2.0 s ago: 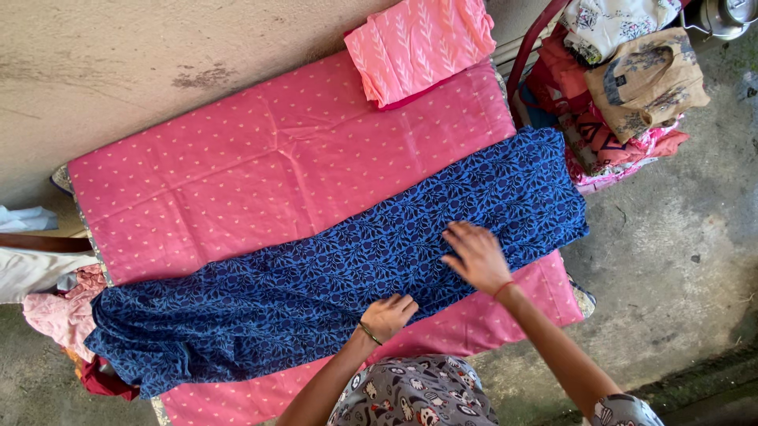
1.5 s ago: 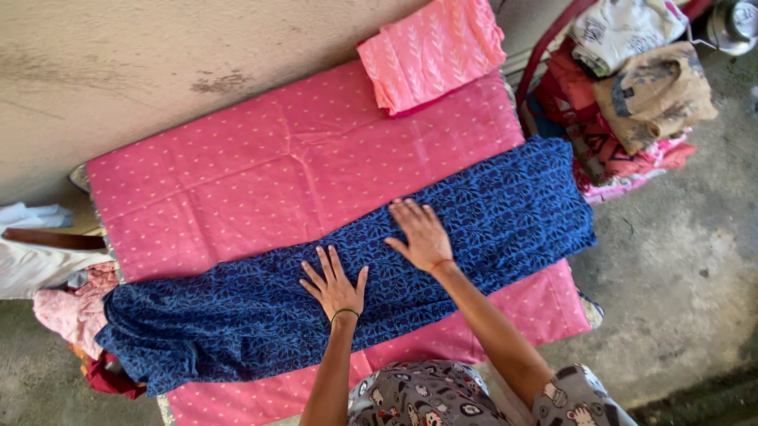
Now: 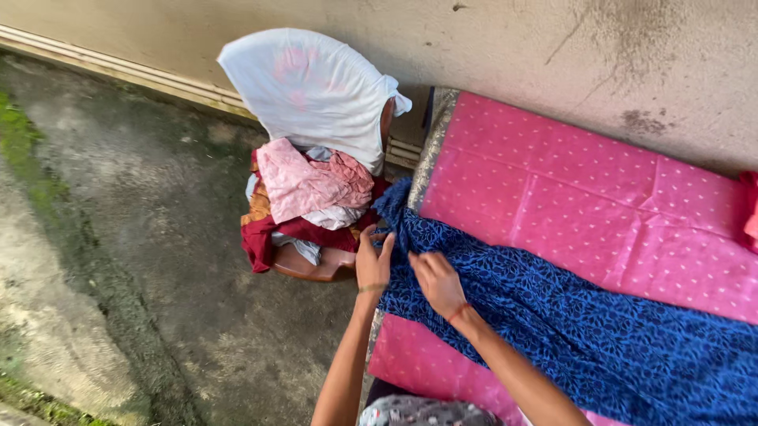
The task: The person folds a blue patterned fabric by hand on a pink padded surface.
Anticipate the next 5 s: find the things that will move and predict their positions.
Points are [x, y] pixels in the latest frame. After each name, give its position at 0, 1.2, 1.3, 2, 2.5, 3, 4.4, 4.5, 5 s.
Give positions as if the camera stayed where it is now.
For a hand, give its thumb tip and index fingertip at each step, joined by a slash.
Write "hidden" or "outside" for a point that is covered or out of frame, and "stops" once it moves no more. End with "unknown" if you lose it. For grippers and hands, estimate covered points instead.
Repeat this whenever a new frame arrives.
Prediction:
blue patterned fabric garment: [604, 337] [569, 336] [563, 334] [576, 343] [577, 344] [564, 339] [575, 345] [580, 343] [572, 326]
left hand: [389, 234]/[374, 228] [277, 254]/[297, 252] [276, 254]/[291, 245] [394, 278]/[403, 261] [321, 236]/[329, 233] [289, 210]/[293, 211] [378, 249]/[370, 236] [378, 253]/[365, 239] [497, 332]/[501, 292]
right hand: [415, 268]/[411, 257] [410, 300]/[420, 268] [416, 290]/[425, 261] [438, 279]/[440, 279] [410, 273]/[401, 273] [376, 262]/[383, 234] [408, 276]/[415, 262] [417, 283]/[423, 269] [544, 333]/[566, 317]

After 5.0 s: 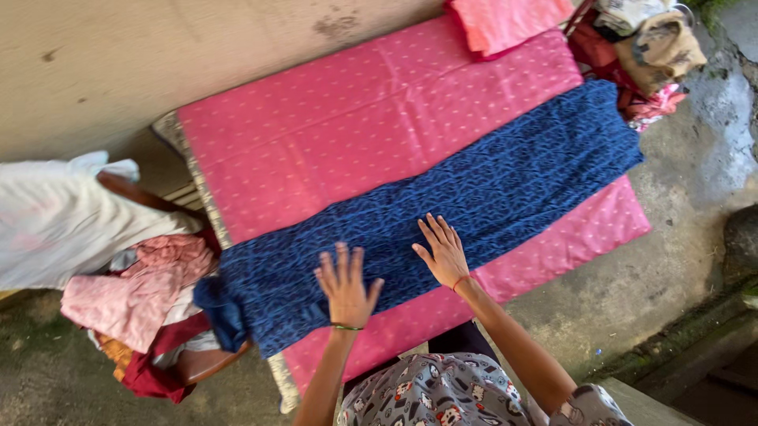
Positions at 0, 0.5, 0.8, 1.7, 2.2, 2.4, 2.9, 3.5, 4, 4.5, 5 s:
blue patterned fabric garment: [432, 225] [432, 225] [432, 225] [477, 189] [396, 236] [401, 237] [387, 236] [403, 229] [412, 222] [413, 227] [406, 231]
left hand: [379, 280]/[355, 250] [419, 275]/[420, 265] [457, 276]/[446, 255] [505, 234]/[485, 215] [451, 205]/[416, 203] [471, 196]/[435, 186] [417, 204]/[410, 210] [477, 234]/[450, 225] [506, 222]/[494, 210] [542, 224]/[532, 209] [516, 139]/[506, 136]
right hand: [416, 247]/[421, 221] [524, 232]/[515, 215] [556, 195]/[578, 184] [611, 130]/[618, 118] [513, 203]/[506, 171] [528, 158]/[524, 142] [512, 120]/[514, 117] [539, 216]/[533, 209] [551, 216]/[554, 203] [551, 215]/[555, 204] [549, 230]/[555, 221]

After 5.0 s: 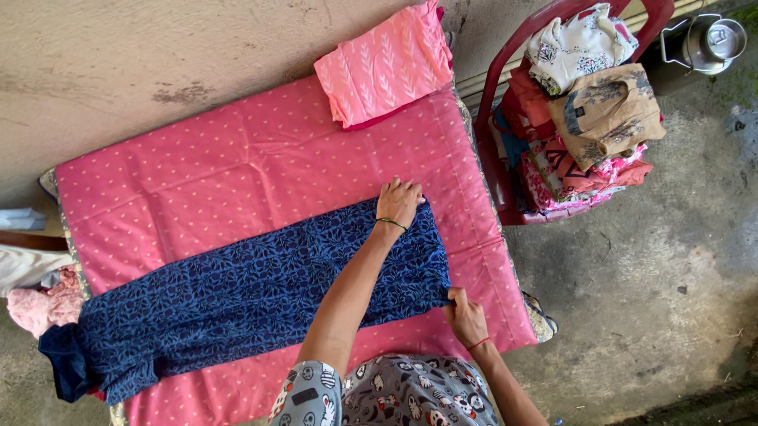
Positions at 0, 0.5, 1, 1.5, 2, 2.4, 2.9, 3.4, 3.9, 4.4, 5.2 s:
blue patterned fabric garment: [272, 290] [261, 293] [311, 260] [314, 258] [300, 261] [276, 258] [284, 258] [299, 251] [337, 243] [273, 269] [237, 283]
left hand: [427, 199]/[417, 193] [406, 211]/[404, 200] [458, 128]/[445, 117] [332, 302]/[324, 285] [251, 336]/[233, 326] [224, 335]/[200, 324] [206, 332]/[174, 327] [203, 318]/[205, 317] [165, 326]/[167, 321] [160, 320]/[159, 307] [146, 323]/[108, 336]
right hand: [448, 302]/[453, 295] [426, 268]/[435, 257] [466, 250]/[460, 239] [475, 236]/[512, 209] [299, 280]/[295, 255] [156, 299]/[140, 262] [235, 251]/[223, 233] [180, 272]/[176, 243] [255, 296]/[261, 278] [164, 341]/[139, 302] [153, 273]/[144, 267]

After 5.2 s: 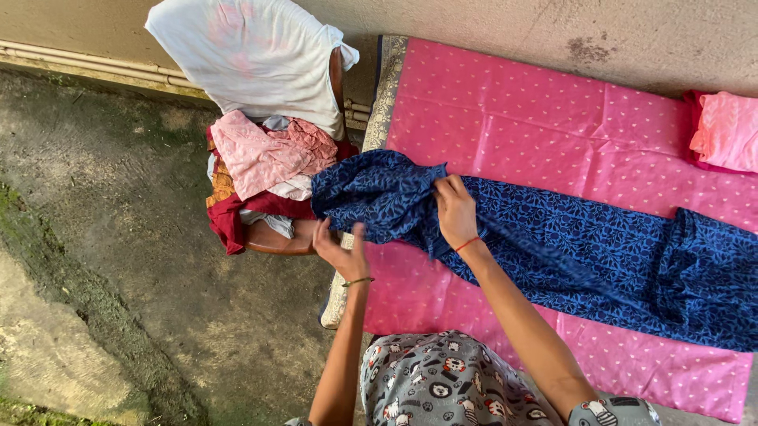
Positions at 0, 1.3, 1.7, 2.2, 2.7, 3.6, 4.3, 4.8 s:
left hand: [371, 230]/[329, 220] [387, 249]/[387, 246] [390, 255]/[341, 250] [362, 240]/[346, 193] [291, 198]/[302, 195] [318, 202]/[317, 201] [297, 205]/[299, 204] [327, 193]/[326, 188]
right hand: [437, 194]/[434, 184] [426, 241]/[410, 217] [411, 236]/[415, 223] [370, 252]/[365, 240] [421, 240]/[410, 218] [381, 239]/[388, 204] [359, 221]/[365, 206] [340, 204]/[348, 196]

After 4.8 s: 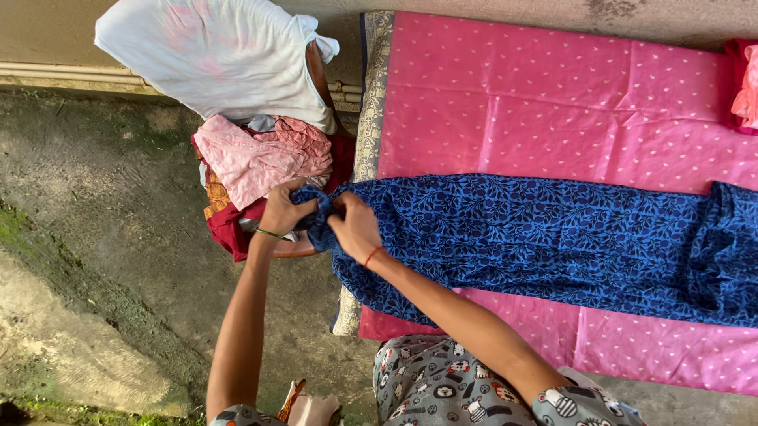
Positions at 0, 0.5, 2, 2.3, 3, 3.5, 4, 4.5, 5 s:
blue patterned fabric garment: [557, 239] [556, 242] [565, 241] [564, 244] [573, 260] [568, 254] stops
left hand: [315, 203]/[313, 198] [317, 179]/[311, 181] [391, 321]/[406, 284] [384, 270]/[382, 262] [335, 214]/[333, 212] [374, 245]/[384, 230] [333, 208]/[331, 207] [334, 244]/[337, 234] [369, 266]/[377, 249]
right hand: [330, 215]/[338, 204] [330, 243]/[354, 212] [414, 229]/[415, 220] [457, 243]/[455, 234] [452, 216]/[457, 207] [449, 201]/[456, 185] [405, 248]/[415, 235] [386, 250]/[391, 232] [391, 263]/[384, 242]

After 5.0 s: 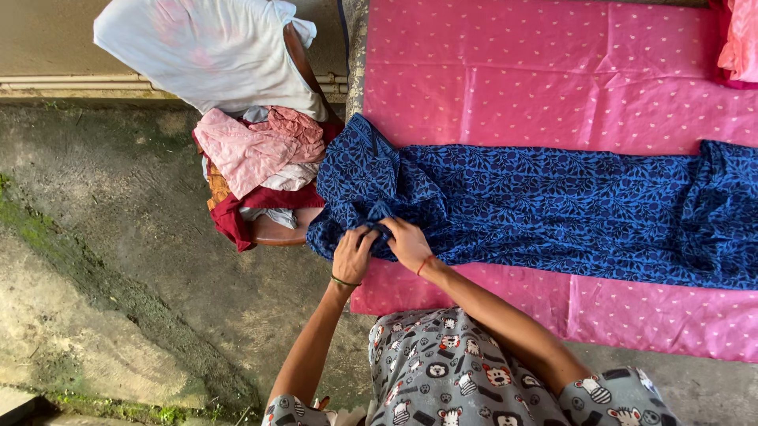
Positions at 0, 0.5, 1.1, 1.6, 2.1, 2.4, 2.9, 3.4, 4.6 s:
blue patterned fabric garment: [557, 211] [560, 215] [557, 220] [557, 209] [568, 204] [569, 211] [569, 211] [594, 214] [579, 213]
left hand: [365, 245]/[371, 227] [402, 257]/[388, 227] [402, 249]/[401, 231] [405, 256]/[395, 241] [359, 230]/[357, 229] [356, 243]/[359, 258] [599, 275]/[588, 268] [706, 269]/[697, 231] [676, 168]/[690, 153]
right hand: [385, 240]/[377, 219] [420, 236]/[426, 210] [360, 271]/[350, 255] [402, 252]/[398, 214] [538, 246]/[538, 232] [540, 255]/[548, 242] [712, 274]/[717, 257] [701, 279]/[704, 266] [750, 169]/outside

